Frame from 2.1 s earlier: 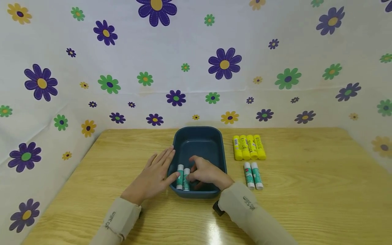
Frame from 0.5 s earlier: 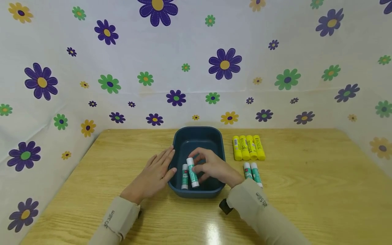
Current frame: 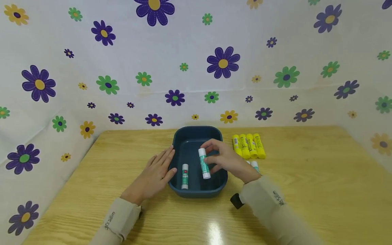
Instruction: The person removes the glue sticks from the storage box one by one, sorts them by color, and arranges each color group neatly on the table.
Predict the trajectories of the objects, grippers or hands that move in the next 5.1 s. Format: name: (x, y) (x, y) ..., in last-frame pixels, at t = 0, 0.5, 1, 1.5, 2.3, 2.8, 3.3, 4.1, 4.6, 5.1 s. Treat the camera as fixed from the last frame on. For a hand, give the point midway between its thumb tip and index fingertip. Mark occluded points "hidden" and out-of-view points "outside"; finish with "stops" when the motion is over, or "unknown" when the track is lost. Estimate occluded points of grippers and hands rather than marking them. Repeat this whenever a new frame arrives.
green and white glue stick: (205, 163) (233, 153) (251, 156) (262, 159) (268, 171) (265, 173) stops
right hand: (203, 153) (231, 144) (248, 147) (257, 150) (263, 161) (260, 165) (260, 164) (248, 139) (226, 141) (212, 148)

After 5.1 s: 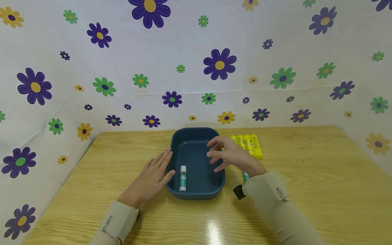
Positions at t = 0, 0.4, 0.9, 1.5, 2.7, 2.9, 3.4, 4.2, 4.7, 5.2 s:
green and white glue stick: (183, 178) (183, 178) (183, 178) (183, 178) (180, 183) (181, 182) (191, 170) (204, 160) (214, 156) (221, 156)
right hand: (209, 149) (200, 155) (192, 161) (186, 166) (179, 178) (181, 179) (189, 162) (202, 152) (212, 149) (218, 149)

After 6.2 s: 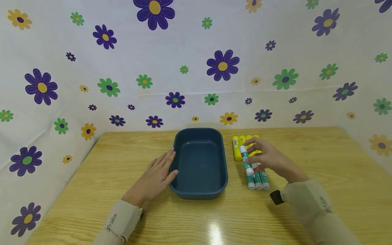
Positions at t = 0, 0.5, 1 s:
green and white glue stick: (247, 161) (258, 162) (267, 166)
right hand: (243, 152) (254, 153) (262, 157)

